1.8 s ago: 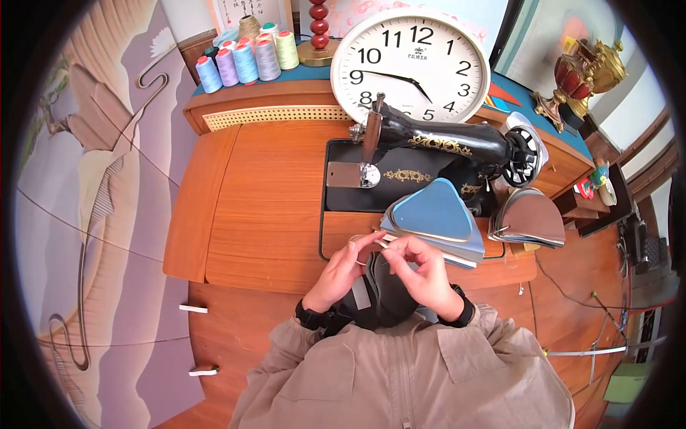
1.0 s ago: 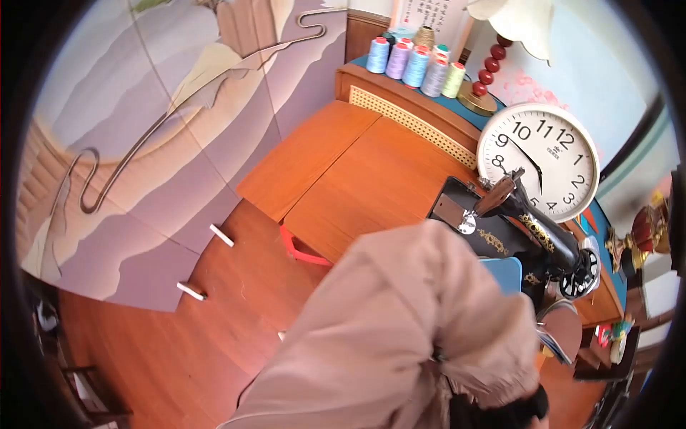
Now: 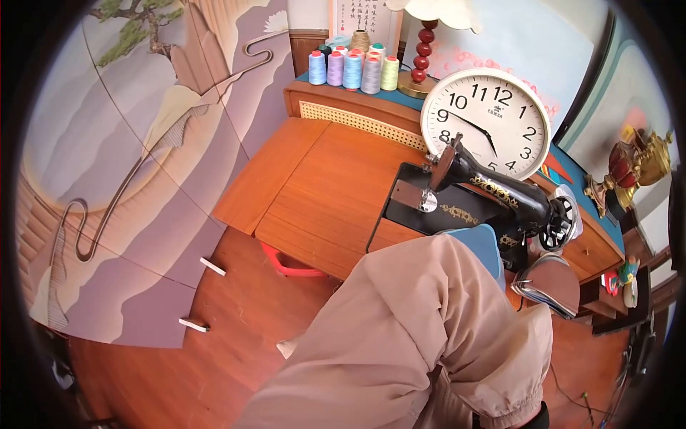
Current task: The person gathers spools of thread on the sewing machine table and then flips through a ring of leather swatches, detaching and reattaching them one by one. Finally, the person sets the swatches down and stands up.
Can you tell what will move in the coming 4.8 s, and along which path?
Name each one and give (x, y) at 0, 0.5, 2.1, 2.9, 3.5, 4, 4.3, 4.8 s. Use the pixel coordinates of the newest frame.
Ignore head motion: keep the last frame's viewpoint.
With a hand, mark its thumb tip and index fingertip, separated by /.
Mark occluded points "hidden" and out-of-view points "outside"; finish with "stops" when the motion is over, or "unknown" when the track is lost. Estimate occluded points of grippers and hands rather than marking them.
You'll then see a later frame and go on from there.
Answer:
metal ring with dark leather swatches: hidden hidden hidden (448, 283) (431, 287) (418, 279) (406, 272) (413, 281)
left hand: (553, 426)/(560, 415) (550, 425)/(558, 414) (540, 423)/(548, 415) (525, 427)/(534, 422) (426, 265)/(430, 270) (400, 247)/(407, 262) (409, 252)/(424, 248) (405, 269)/(413, 268)
right hand: (467, 304)/(461, 309) (463, 302)/(457, 307) (446, 287)/(443, 293) (454, 292)/(448, 297) (453, 279)/(444, 284) (429, 269)/(430, 265) (415, 269)/(414, 265) (427, 263)/(424, 265)

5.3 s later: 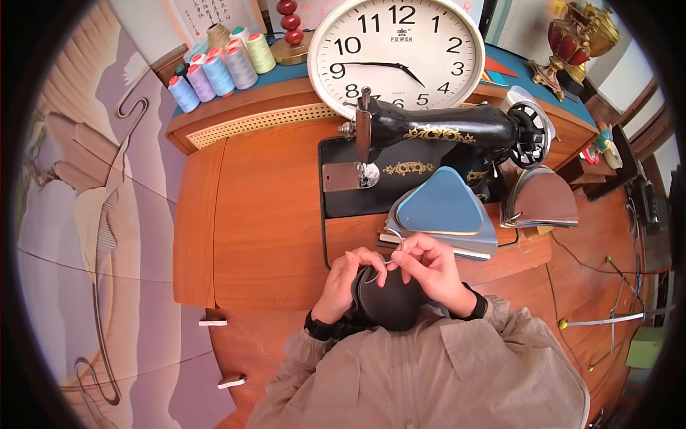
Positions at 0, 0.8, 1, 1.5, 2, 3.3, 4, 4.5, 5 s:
metal ring with dark leather swatches: (387, 292) (399, 293) (405, 297) (436, 297) (454, 292) (429, 299) (415, 294) (426, 301) (406, 314)
left hand: (347, 251)/(382, 270) (371, 274)/(368, 265) (389, 284)/(390, 277) (421, 283)/(429, 273) (441, 291)/(447, 277) (413, 288)/(414, 282) (404, 287)/(406, 281) (426, 292)/(431, 276) (413, 311)/(413, 312)
right hand: (399, 255)/(400, 255) (430, 249)/(428, 255) (436, 252)/(433, 261) (446, 283)/(442, 287) (457, 295)/(453, 289) (449, 294)/(449, 287) (429, 288)/(430, 284) (445, 284)/(440, 283) (426, 286)/(423, 288)

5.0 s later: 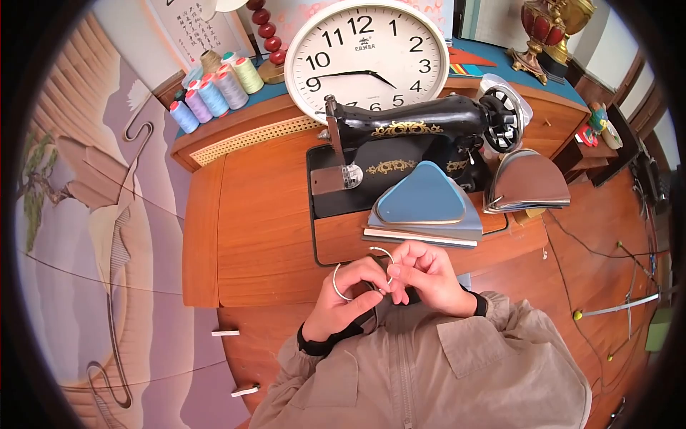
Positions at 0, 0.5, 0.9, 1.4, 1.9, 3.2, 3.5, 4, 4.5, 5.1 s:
metal ring with dark leather swatches: (375, 294) (363, 282) (368, 280) (383, 296) (418, 316) (374, 291) (370, 283) (379, 273) (390, 284) (385, 293)
dark blue leather swatch: (421, 197) (421, 197) (423, 193) (398, 264) (436, 281) (398, 275) (402, 272) (412, 267) (417, 265) (403, 267)
left hand: (380, 290)/(382, 292) (340, 236)/(353, 254) (348, 230)/(360, 251) (356, 231)/(367, 254) (415, 297)/(423, 294) (347, 248)/(361, 262) (354, 246)/(367, 257) (372, 269)/(380, 262) (360, 265)/(375, 283) (352, 269)/(370, 281)
right hand: (394, 267)/(392, 270) (400, 222)/(397, 206) (402, 221)/(399, 214) (417, 278)/(407, 270) (440, 267)/(430, 265) (399, 284)/(397, 271) (399, 264)/(396, 254) (403, 240)/(396, 236) (419, 244)/(407, 239) (421, 268)/(418, 258)

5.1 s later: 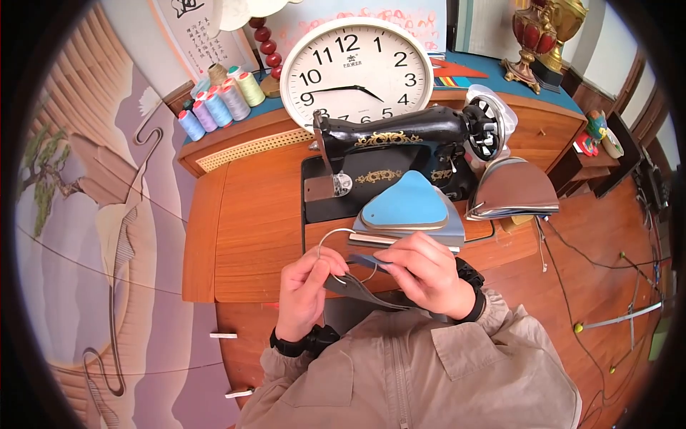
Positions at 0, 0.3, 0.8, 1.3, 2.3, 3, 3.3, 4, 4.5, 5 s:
metal ring with dark leather swatches: (354, 285) (345, 288) (333, 277) (340, 279) (368, 257) (347, 272) (335, 269) (323, 274) (326, 276) (356, 277)
dark blue leather swatch: (377, 266) (374, 275) (352, 284) (350, 291) (376, 265) (353, 280) (340, 274) (332, 280) (337, 277) (377, 285)
bright blue leather swatch: (406, 203) (406, 203) (406, 203) (406, 203) (406, 203) (406, 203) (406, 203) (406, 203) (407, 200) (384, 258)
left hand: (323, 262)/(341, 275) (315, 257)/(332, 265) (296, 248)/(319, 256) (303, 244)/(323, 252) (344, 242)/(356, 242) (323, 266)/(337, 281) (306, 265)/(325, 285) (294, 257)/(313, 275) (288, 247)/(306, 263) (326, 244)/(339, 258)
right hand: (388, 264)/(381, 253) (378, 266)/(369, 254) (360, 265)/(359, 261) (349, 277)/(346, 272) (376, 252)/(373, 245) (361, 255)/(354, 253) (352, 251)/(347, 250) (344, 246)/(335, 249) (383, 220)/(380, 216) (383, 246)/(380, 241)

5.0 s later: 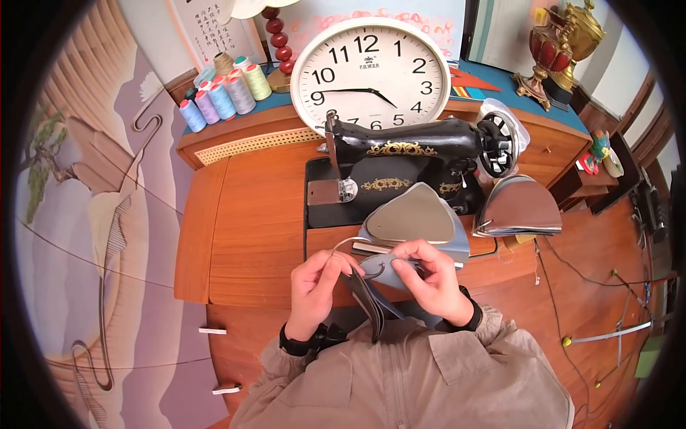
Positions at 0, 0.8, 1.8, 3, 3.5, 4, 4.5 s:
metal ring with dark leather swatches: (364, 294) (385, 295) (327, 301) (373, 289) (390, 284) (360, 304) (352, 294)
dark blue leather swatch: (386, 302) hidden (341, 324) hidden hidden hidden hidden
bright blue leather swatch: (390, 272) (393, 296) (350, 287) (379, 280) (395, 282) hidden hidden
taupe leather swatch: (412, 217) (412, 217) (401, 219) (394, 285) (413, 273) (401, 296) (392, 297)
left hand: (336, 258)/(348, 273) (346, 263)/(362, 276) (291, 239)/(308, 259) (343, 226)/(364, 239) (356, 253)/(388, 250) (366, 294)/(375, 290) (362, 282)/(368, 273)
right hand: (394, 263)/(391, 258) (393, 293)/(392, 281) (395, 235)/(395, 230) (379, 269)/(383, 259) (405, 265)/(405, 263) (392, 256)/(391, 255) (389, 253)/(387, 253)

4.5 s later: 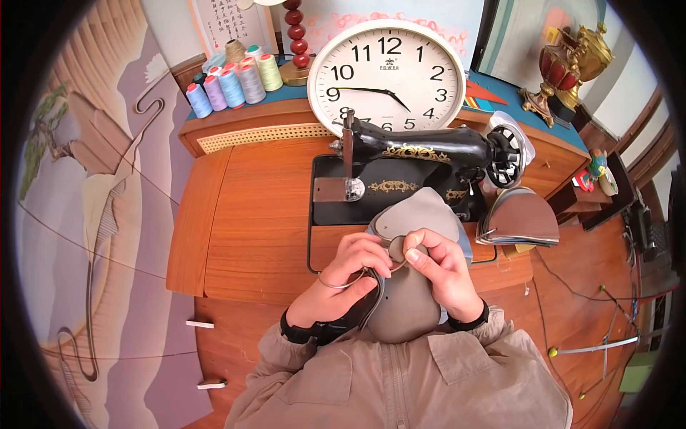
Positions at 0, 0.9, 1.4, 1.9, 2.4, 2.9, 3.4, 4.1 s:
metal ring with dark leather swatches: (369, 294) (396, 296) (383, 303) (369, 301) (355, 295) (372, 296) (393, 296) (368, 296)
bright blue leather swatch: hidden (402, 313) (395, 316) (376, 314) (364, 318) (380, 319) (399, 319) (377, 321)
taupe leather swatch: (405, 298) (436, 266) (419, 282) (384, 299) (361, 290) (388, 291) (417, 293) (383, 293)
light gray leather swatch: (418, 217) (418, 217) (418, 217) (418, 217) (418, 217) (426, 215) (442, 234) (422, 217)
left hand: (381, 281)/(384, 273) (404, 275)/(405, 281) (386, 274)/(389, 282) (374, 278)/(384, 266) (350, 266)/(358, 271) (367, 265)/(372, 272) (389, 264)/(392, 272) (355, 262)/(362, 273)
right hand: (408, 254)/(405, 254) (432, 248)/(425, 243) (418, 276)/(411, 269) (393, 271)/(389, 270) (396, 238)/(396, 230) (402, 237)/(401, 233) (467, 220)/(465, 215) (406, 243)/(407, 234)

